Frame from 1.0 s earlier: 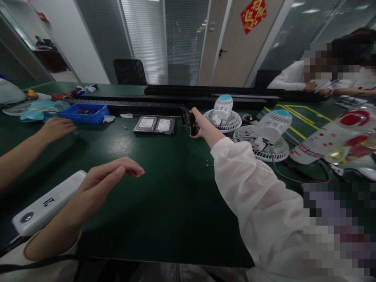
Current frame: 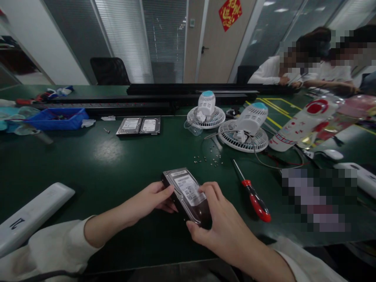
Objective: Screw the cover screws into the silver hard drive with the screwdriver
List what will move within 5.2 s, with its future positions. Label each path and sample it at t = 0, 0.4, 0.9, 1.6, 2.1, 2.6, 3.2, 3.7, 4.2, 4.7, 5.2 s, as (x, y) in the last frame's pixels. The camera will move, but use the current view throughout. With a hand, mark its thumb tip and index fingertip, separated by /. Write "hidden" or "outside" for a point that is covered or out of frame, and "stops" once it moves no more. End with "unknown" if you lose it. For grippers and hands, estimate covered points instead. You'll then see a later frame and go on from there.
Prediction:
silver hard drive with white label: (187, 196) (187, 191) (180, 196) (181, 190) stops
left hand: (179, 186)/(179, 190) (181, 182)/(179, 188) (178, 181)/(166, 194) (178, 180)/(166, 192) (178, 179)/(167, 193) (177, 165)/(171, 172) (182, 171)/(183, 169) stops
right hand: (190, 222)/(195, 196) (177, 222)/(190, 194) (191, 223)/(182, 205) (194, 213)/(182, 200) (192, 213)/(182, 200) (214, 193)/(205, 176) (209, 158)/(211, 155) (206, 158)/(204, 156) (202, 160)/(204, 157) (201, 161)/(202, 155) (203, 160)/(204, 154)

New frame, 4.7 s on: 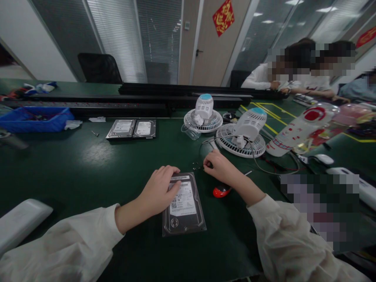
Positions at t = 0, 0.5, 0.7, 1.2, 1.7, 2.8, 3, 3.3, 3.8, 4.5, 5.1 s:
small silver screw: (204, 165) (207, 166) (207, 166) (208, 161) (187, 182) (188, 183) (188, 183) (187, 184) (190, 178) (193, 171) (193, 172)
left hand: (178, 181)/(179, 175) (179, 180)/(180, 175) (179, 181)/(180, 175) (182, 179)/(184, 173) (185, 185)/(189, 187) (185, 181)/(188, 187) (185, 182)/(189, 188) (184, 183)/(188, 188) (179, 178)/(186, 176) (176, 176)/(181, 173) (177, 176)/(182, 174)
right hand: (200, 167)/(200, 161) (202, 166)/(202, 160) (202, 167)/(203, 160) (204, 162)/(206, 162) (187, 183)/(188, 185) (188, 185)/(190, 186) (186, 186)/(189, 186) (185, 186)/(189, 187) unknown

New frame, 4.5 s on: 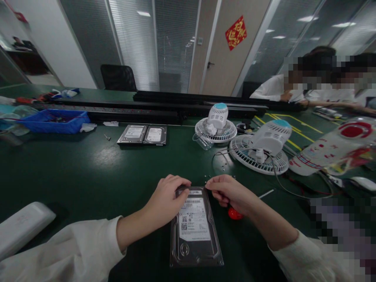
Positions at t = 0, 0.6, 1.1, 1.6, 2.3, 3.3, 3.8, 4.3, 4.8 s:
red and black screwdriver: (237, 212) (237, 212) (237, 212) (237, 212) (249, 204) (256, 216) (246, 139) (250, 149) (233, 152)
left hand: (186, 190)/(192, 187) (187, 190)/(192, 188) (186, 190)/(192, 187) (187, 189)/(193, 186) (201, 198)/(206, 186) (200, 198)/(205, 192) (201, 197)/(205, 186) stops
right hand: (205, 186)/(207, 191) (204, 186)/(208, 190) (203, 187)/(208, 190) (201, 181)/(207, 189) (250, 218)/(230, 205) (230, 210)/(233, 171) (219, 139)/(235, 107) (230, 149)/(250, 116) (218, 151)/(233, 127)

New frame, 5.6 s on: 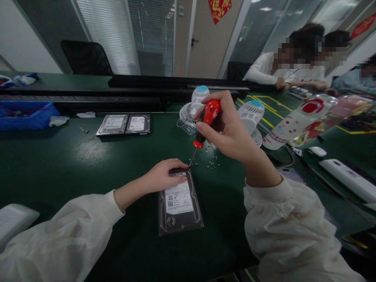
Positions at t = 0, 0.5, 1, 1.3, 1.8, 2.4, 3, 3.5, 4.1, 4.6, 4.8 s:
red and black screwdriver: (203, 132) (202, 134) (203, 133) (200, 134) (202, 136) (201, 140) (198, 140) (200, 142) (198, 143) (197, 144) (199, 141)
right hand: (196, 127)/(200, 106) (197, 131)/(197, 105) (197, 129)/(200, 100) (193, 130)/(190, 106) (196, 125)/(199, 108) (196, 131)/(195, 112) (199, 134)/(189, 108) (195, 137)/(189, 112) (199, 134)/(186, 113) (193, 144)/(183, 119) (198, 138)/(190, 115)

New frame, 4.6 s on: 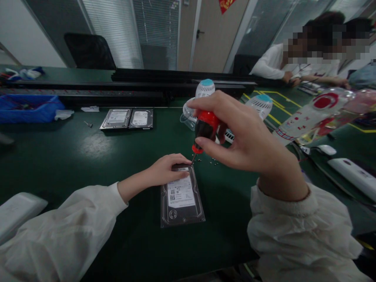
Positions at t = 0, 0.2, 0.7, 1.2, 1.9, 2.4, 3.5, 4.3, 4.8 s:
red and black screwdriver: (201, 137) (204, 134) (206, 133) (205, 132) (206, 132) (206, 131) (205, 132) (207, 128) (208, 128)
left hand: (189, 173)/(194, 166) (189, 173)/(193, 166) (189, 173)/(194, 165) (189, 173)/(193, 165) (189, 173)/(194, 166) (189, 173)/(193, 166) (191, 165)/(192, 166) stops
right hand: (197, 138)/(187, 111) (202, 132)/(194, 107) (204, 127)/(198, 104) (204, 127)/(200, 105) (204, 127)/(201, 105) (202, 126)/(203, 107) (201, 122)/(198, 103) (201, 114)/(204, 100) (204, 112)/(205, 100)

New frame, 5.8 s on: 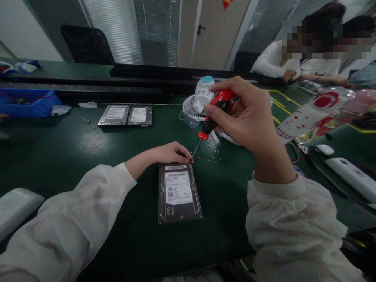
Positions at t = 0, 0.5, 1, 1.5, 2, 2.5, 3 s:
red and black screwdriver: (208, 125) (206, 127) (202, 125) stops
right hand: (205, 108)/(207, 93) (200, 112)/(198, 97) (204, 115)/(195, 81) (202, 109)/(193, 83) (198, 112)/(190, 84) (206, 103)/(189, 84) (197, 111)/(190, 93)

